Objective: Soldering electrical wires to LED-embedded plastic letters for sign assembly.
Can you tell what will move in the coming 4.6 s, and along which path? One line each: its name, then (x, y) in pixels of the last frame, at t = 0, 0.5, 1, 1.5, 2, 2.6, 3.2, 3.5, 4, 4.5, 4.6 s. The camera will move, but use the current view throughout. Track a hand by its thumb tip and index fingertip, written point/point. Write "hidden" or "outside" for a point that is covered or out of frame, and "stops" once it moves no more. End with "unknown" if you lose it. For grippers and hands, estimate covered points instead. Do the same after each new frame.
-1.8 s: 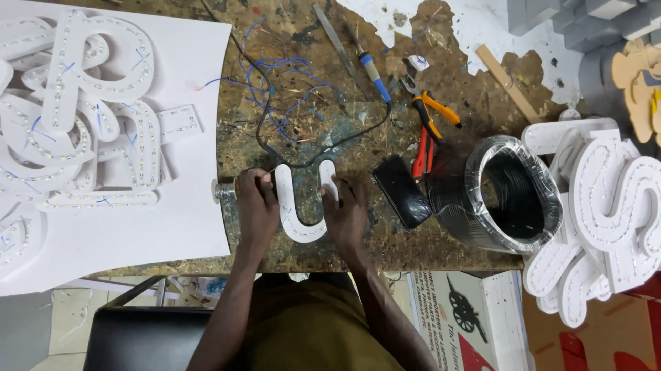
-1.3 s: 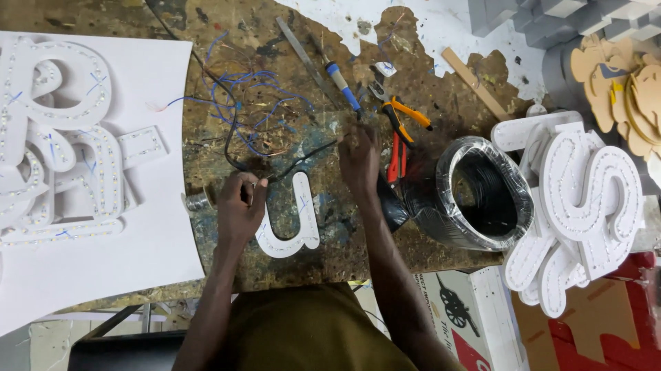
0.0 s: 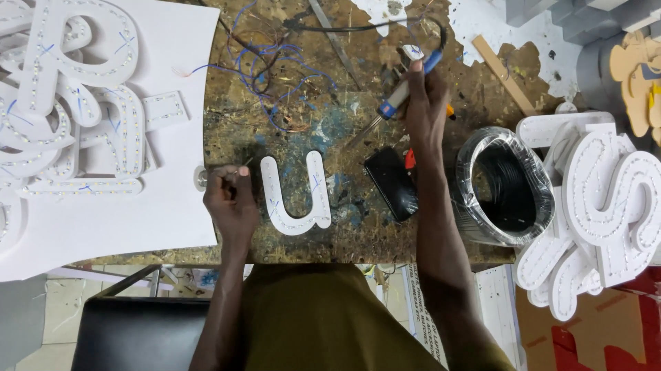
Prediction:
blue-handled soldering iron: (395, 101) (370, 145) (382, 160) (385, 157) (379, 155) stops
spool of solder wire: (210, 179) (217, 178) (238, 184) stops
left hand: (243, 170)/(242, 176) (277, 187)/(276, 186) (309, 184)/(308, 186) (312, 179)/(311, 182) stops
right hand: (417, 65)/(400, 88) (382, 152)/(376, 141) (403, 150)/(388, 151) (402, 142)/(390, 152) (395, 138)/(382, 151) (392, 139)/(378, 150) stops

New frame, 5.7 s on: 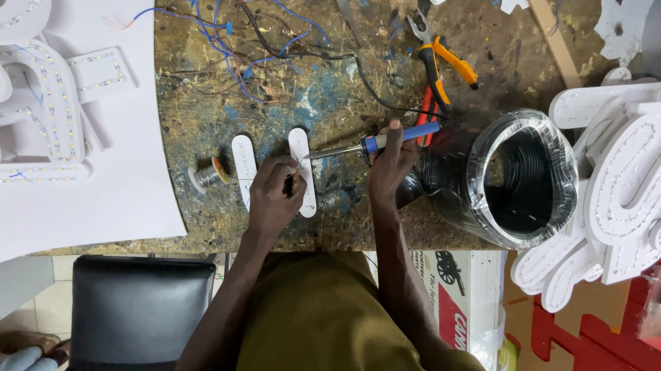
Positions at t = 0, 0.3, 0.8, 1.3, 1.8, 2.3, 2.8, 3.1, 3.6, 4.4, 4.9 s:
white plastic LED letter u: (306, 172) (306, 172) (306, 172) (306, 172) (306, 172) (306, 172) (306, 172) (306, 172) (299, 174) (288, 132) (288, 131)
blue-handled soldering iron: (375, 142) (376, 142) (375, 142) (374, 142) (373, 143) (372, 142) (372, 143) (373, 143) (396, 138) (403, 134) (401, 124)
spool of solder wire: (208, 175) (208, 175) (207, 175) (207, 174) (207, 174) (206, 174) (205, 175) (205, 175) (180, 182) stops
left hand: (296, 169)/(296, 170) (297, 168)/(295, 170) (297, 169)/(295, 169) (295, 167)/(294, 173) (296, 166)/(295, 168) (296, 165)/(294, 169) (298, 165)/(295, 167) (296, 165)/(294, 167) (267, 188)/(278, 179) (310, 198)/(293, 171) (280, 207)/(258, 146)
right hand: (397, 125)/(382, 135) (398, 126)/(381, 136) (397, 125)/(379, 136) (396, 125)/(380, 137) (395, 126)/(377, 138) (393, 126)/(376, 137) (396, 127)/(379, 137) (395, 127)/(381, 137) (422, 129)/(403, 131) (426, 131)/(413, 126) (422, 124)/(411, 120)

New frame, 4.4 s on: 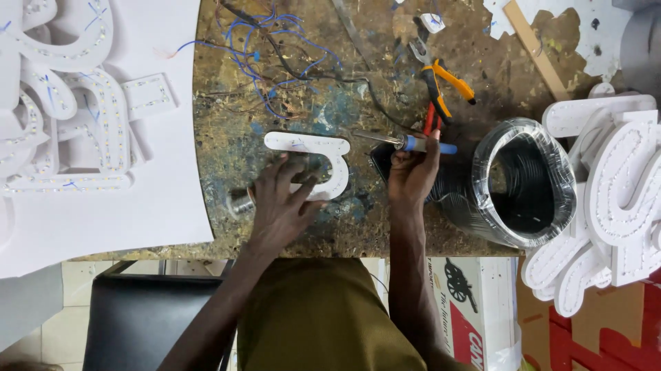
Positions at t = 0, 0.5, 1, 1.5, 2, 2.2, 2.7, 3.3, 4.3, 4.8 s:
blue-handled soldering iron: (412, 143) (409, 134) (403, 121) (403, 118) (402, 150) (395, 154) (372, 152) stops
short brown wire: (222, 95) (222, 95) (222, 94) (168, 71) (235, 118) (233, 119) (236, 113) (233, 112) stops
left hand: (330, 201)/(314, 176) (305, 206)/(286, 152) (216, 100)/(205, 105) (159, 65)/(162, 54) (287, 136)/(292, 140) stops
right hand: (433, 139)/(421, 135) (429, 133)/(419, 130) (422, 118)/(408, 115) (423, 113)/(408, 113) (423, 149)/(410, 144) (418, 150)/(403, 146) (394, 147)/(380, 144) (385, 145)/(370, 144) stops

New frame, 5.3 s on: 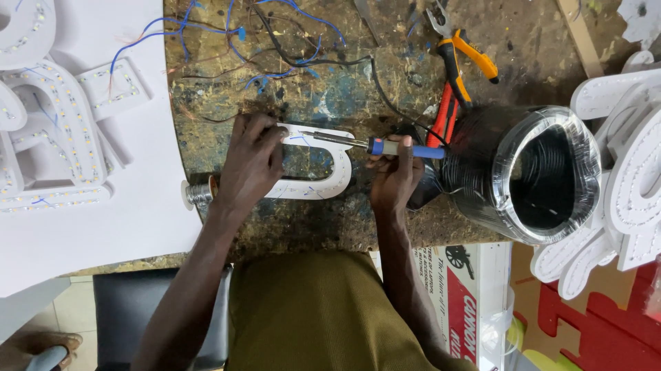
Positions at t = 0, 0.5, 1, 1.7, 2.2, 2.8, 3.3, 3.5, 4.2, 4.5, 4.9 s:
blue-handled soldering iron: (382, 147) (383, 148) (393, 144) (392, 146) (385, 127) (423, 112) (430, 114) (435, 119) (374, 155) stops
short brown wire: (217, 121) (214, 123) (212, 142) (183, 179) (224, 98) stops
short blue wire: hidden hidden (278, 77) (278, 77) (278, 77) (328, 19) (331, 1) (305, 19) (224, 77) stops
left hand: (276, 136)/(285, 140) (279, 135)/(287, 139) (281, 139)/(287, 144) (265, 147)/(268, 134) (236, 84)/(242, 86) (324, 35)/(315, 27) outside/(338, 3) outside (283, 133)/(280, 132) stops
right hand: (408, 144)/(389, 138) (408, 143)/(389, 137) (419, 140)/(400, 134) (418, 142)/(398, 138) (406, 124)/(392, 118) (447, 114)/(430, 105) (457, 115)/(438, 107) (460, 117)/(443, 110) (402, 151)/(384, 148) stops

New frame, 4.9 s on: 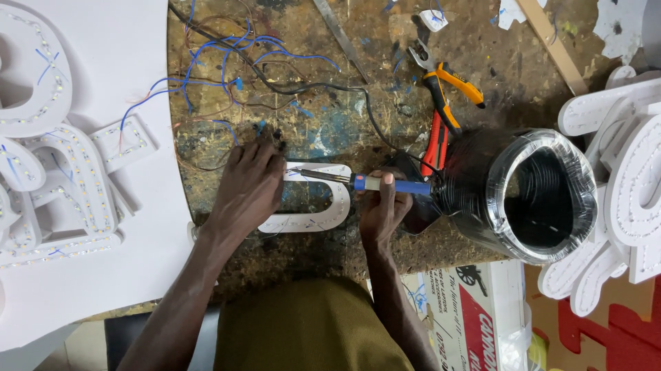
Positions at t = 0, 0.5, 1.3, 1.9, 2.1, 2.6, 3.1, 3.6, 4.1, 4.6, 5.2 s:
blue-handled soldering iron: (368, 182) (366, 183) (372, 181) (382, 177) (382, 176) (387, 174) (388, 175) (397, 175) (393, 187) (392, 195) (404, 176)
short blue wire: (226, 124) (232, 123) (242, 121) (246, 125) (244, 125) (229, 133) (230, 133) (220, 133) (219, 132) (217, 133) (201, 155)
left hand: (285, 169)/(279, 167) (285, 168)/(278, 163) (285, 172)/(280, 165) (286, 174)/(280, 165) (288, 172)/(280, 164) (285, 169)/(281, 163) (287, 167)/(283, 162) (287, 186)/(283, 159) (285, 179)/(277, 171) (270, 172)/(270, 172) (273, 185)/(266, 164)
right hand: (392, 176)/(375, 176) (395, 177)/(374, 176) (398, 175)/(376, 173) (409, 171)/(388, 170) (409, 170)/(391, 169) (413, 172)/(395, 169) (413, 170)/(395, 168) (420, 174)/(402, 169) (419, 183)/(399, 178) (418, 191)/(398, 186) (426, 181)/(410, 170)

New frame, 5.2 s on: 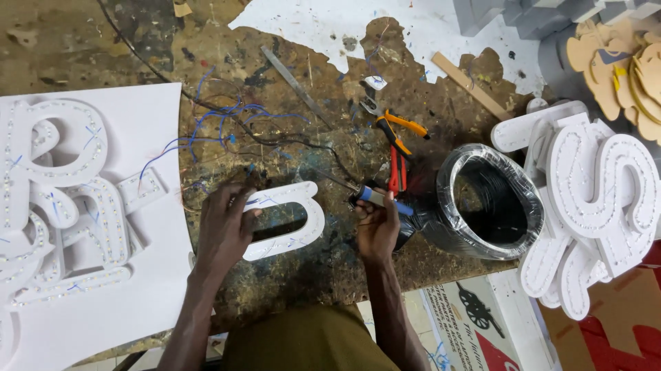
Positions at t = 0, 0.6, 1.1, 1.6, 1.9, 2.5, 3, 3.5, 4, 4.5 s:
white plastic LED letter u: (280, 195) (249, 120) (325, 39) stops
blue-handled soldering iron: (372, 196) (386, 186) (383, 171) (303, 177) (245, 202) (280, 195) (314, 201) (298, 184) (375, 188) (369, 200)
white plastic LED letter p: (41, 153) (41, 153) (41, 153) (41, 153) (41, 153) (42, 134) (49, 123) (86, 119) (286, 212) (283, 212)
short blue wire: (201, 185) (225, 133) (309, 54) stops
left hand: (260, 207)/(253, 191) (255, 141)/(235, 139) (305, 65)/(279, 48) (216, 206)/(216, 195) (115, 237)/(108, 230) (50, 149)/(90, 151) (108, 139)/(96, 118) (134, 161)/(126, 134) (322, 241)/(318, 225) (267, 254)/(267, 236)
right hand: (390, 197)/(377, 191) (403, 195)/(394, 186) (403, 180)/(391, 170) (323, 180)/(316, 174) (265, 200)/(254, 195) (304, 198)/(293, 192) (338, 208)/(327, 201) (321, 191)/(310, 183) (397, 197)/(386, 185) (391, 207)/(379, 196)

